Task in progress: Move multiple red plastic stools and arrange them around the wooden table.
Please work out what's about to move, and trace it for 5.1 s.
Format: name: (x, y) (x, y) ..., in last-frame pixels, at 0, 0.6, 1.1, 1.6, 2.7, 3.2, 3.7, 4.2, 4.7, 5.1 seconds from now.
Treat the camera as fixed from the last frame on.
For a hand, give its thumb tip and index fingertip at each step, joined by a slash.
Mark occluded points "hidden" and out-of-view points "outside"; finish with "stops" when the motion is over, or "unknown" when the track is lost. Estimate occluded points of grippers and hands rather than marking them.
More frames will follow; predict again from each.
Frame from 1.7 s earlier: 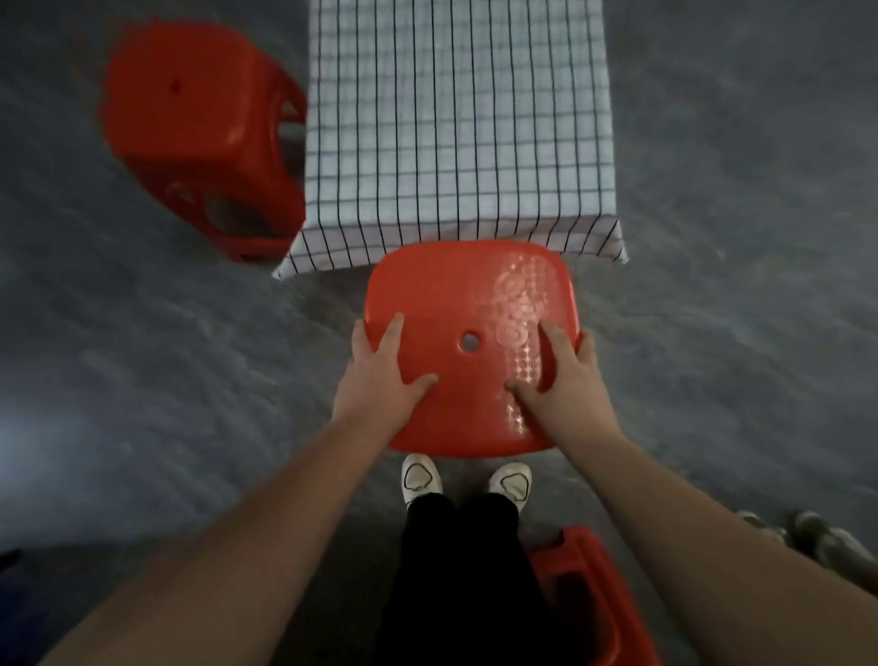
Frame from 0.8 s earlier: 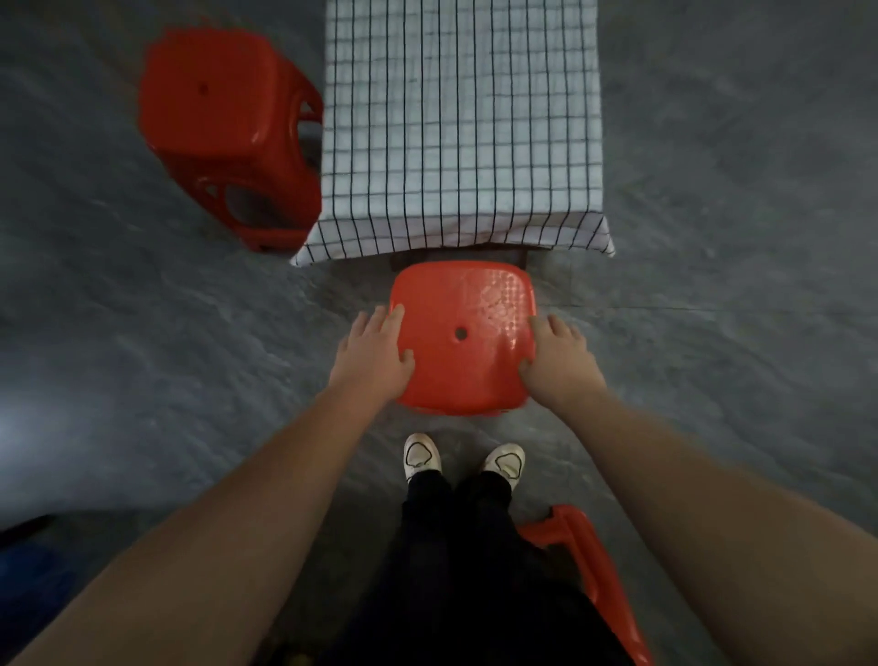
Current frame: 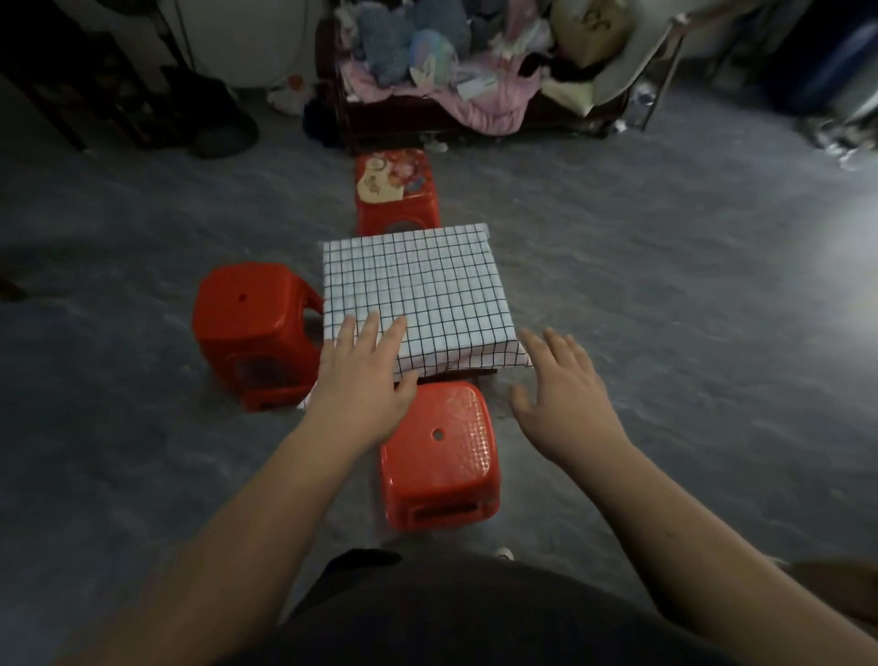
red plastic stool: outside outside outside outside outside outside (788, 600) (821, 475) (789, 366) (752, 274)
left hand: (414, 366)/(397, 310) (466, 431)/(496, 367) outside outside outside outside outside outside outside outside
right hand: (514, 384)/(529, 327) (538, 533)/(614, 501) outside outside outside outside outside outside outside outside

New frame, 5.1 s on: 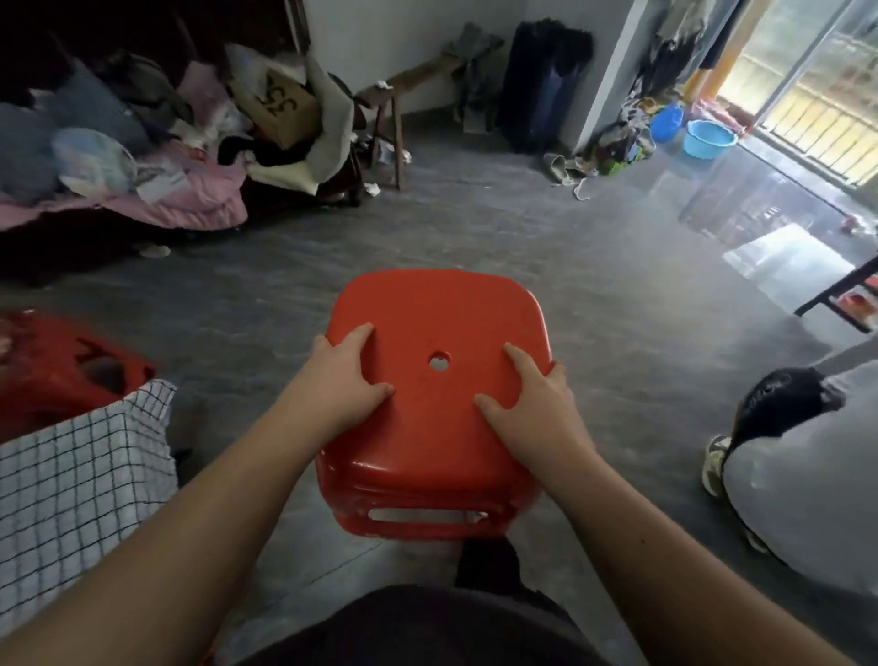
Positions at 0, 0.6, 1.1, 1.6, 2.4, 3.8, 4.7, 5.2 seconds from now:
red plastic stool: (436, 395) (266, 327) (171, 397) (202, 422) (270, 463) (294, 451) (342, 435) (342, 435)
left hand: (393, 387)/(367, 319) (211, 293)/(129, 277) (83, 375)/outside (162, 359)/(98, 406) (251, 437)/(220, 468) (313, 406)/(279, 445) (361, 392)/(333, 426) (362, 394)/(333, 426)
right hand: (477, 390)/(510, 336) (273, 250)/(253, 202) (125, 310)/(67, 273) (154, 311)/(92, 302) (240, 401)/(203, 400) (296, 379)/(255, 374) (346, 369)/(307, 363) (349, 365)/(308, 364)

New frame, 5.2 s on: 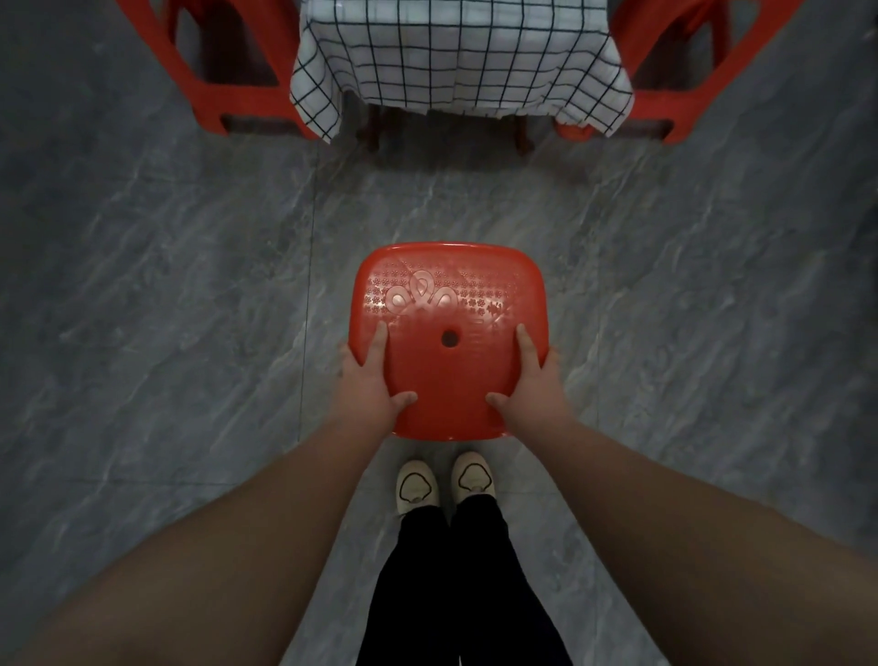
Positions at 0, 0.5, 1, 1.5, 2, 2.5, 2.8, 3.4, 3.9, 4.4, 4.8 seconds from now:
red plastic stool: (450, 339) (417, 382) stops
left hand: (416, 393)/(379, 318) (386, 395)/(364, 332) unknown
right hand: (488, 394)/(523, 321) (549, 405)/(557, 340) unknown

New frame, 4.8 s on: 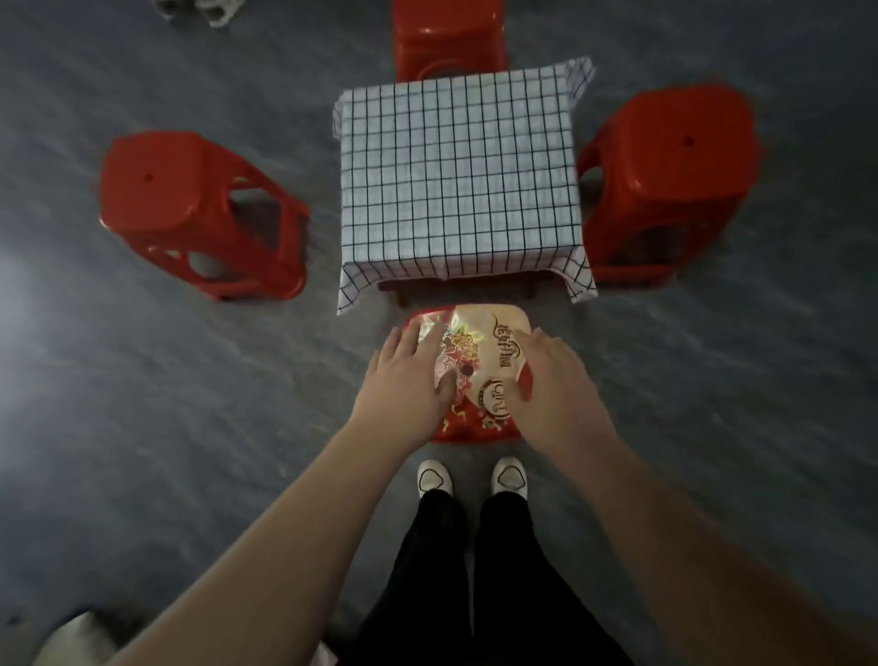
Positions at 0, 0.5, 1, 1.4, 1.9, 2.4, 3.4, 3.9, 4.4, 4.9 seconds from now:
red stool with floral printed seat: (466, 372) (471, 374) (472, 372) (473, 390) (476, 422) (477, 442) (477, 446) (464, 436) stops
left hand: (453, 364)/(440, 311) (449, 399)/(423, 355) (448, 411)/(418, 360) (447, 444)/(414, 391) (436, 497)/(400, 442) (439, 519)/(408, 468) (419, 521)/(402, 480) outside/(320, 616) outside outside
right hand: (505, 378)/(520, 329) (488, 394)/(508, 348) (489, 404)/(516, 353) (490, 434)/(517, 384) (484, 491)/(515, 440) (484, 515)/(513, 468) (488, 525)/(506, 485) outside/(512, 651) outside outside

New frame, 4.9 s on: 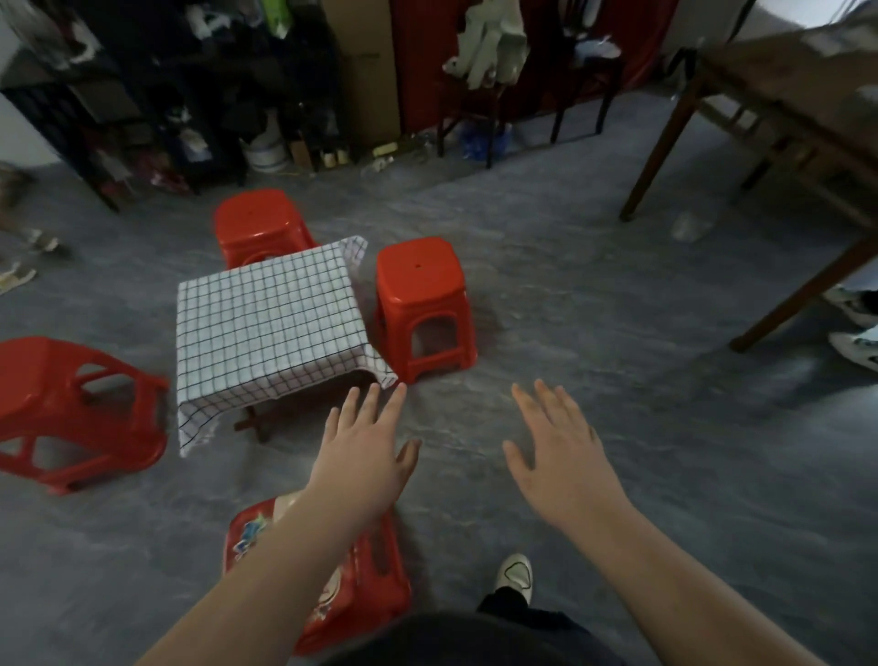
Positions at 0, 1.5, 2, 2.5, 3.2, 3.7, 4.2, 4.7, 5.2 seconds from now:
red plastic stool: (425, 302) (425, 302) (425, 302) (425, 302) (425, 302) (425, 302) (417, 294) (426, 285) (458, 262)
left hand: (420, 429)/(400, 372) (582, 123)/(575, 97) (550, 73)/(531, 57) (454, 81)/(430, 73) (442, 114)/(419, 141) (442, 210)/(424, 227) (442, 270)/(421, 293) (452, 259)/(433, 280) (492, 236)/(476, 255)
right hand: (507, 434)/(521, 376) (631, 117)/(644, 95) (591, 57)/(589, 40) (477, 49)/(464, 37) (431, 95)/(405, 95) (430, 183)/(408, 186) (430, 253)/(400, 243) (439, 243)/(409, 235) (478, 219)/(448, 209)

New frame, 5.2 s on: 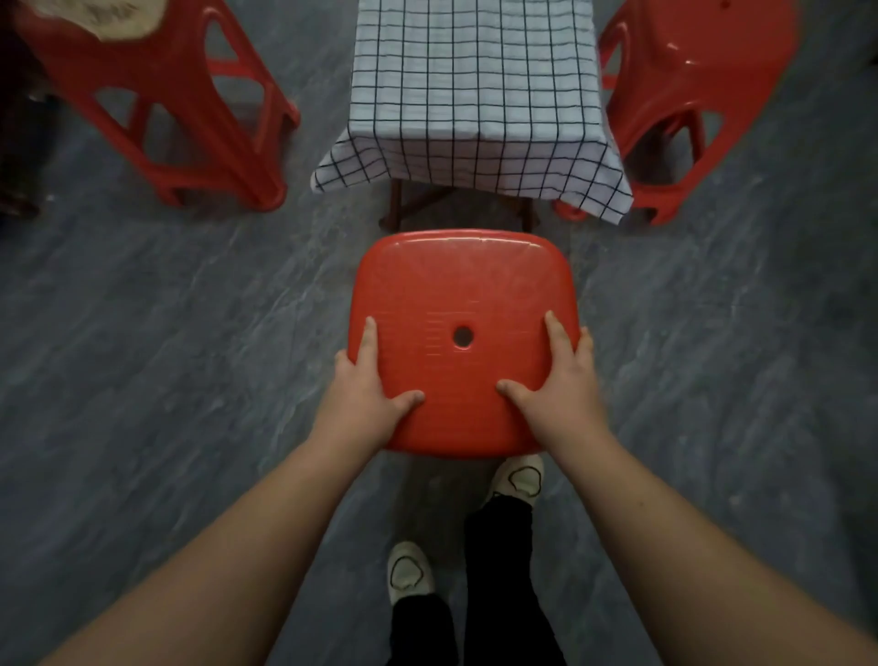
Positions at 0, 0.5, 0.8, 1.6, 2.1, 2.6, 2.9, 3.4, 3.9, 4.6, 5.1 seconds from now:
red plastic stool: (464, 342) (463, 410) (460, 433) (460, 438) (443, 426) stops
left hand: (423, 391)/(364, 314) (417, 474)/(364, 394) (420, 496)/(374, 422) (393, 501)/(376, 440) outside/(233, 482) unknown
right hand: (497, 381)/(551, 309) (492, 469)/(546, 400) (487, 490)/(536, 426) (523, 505)/(538, 445) outside/(731, 530) unknown

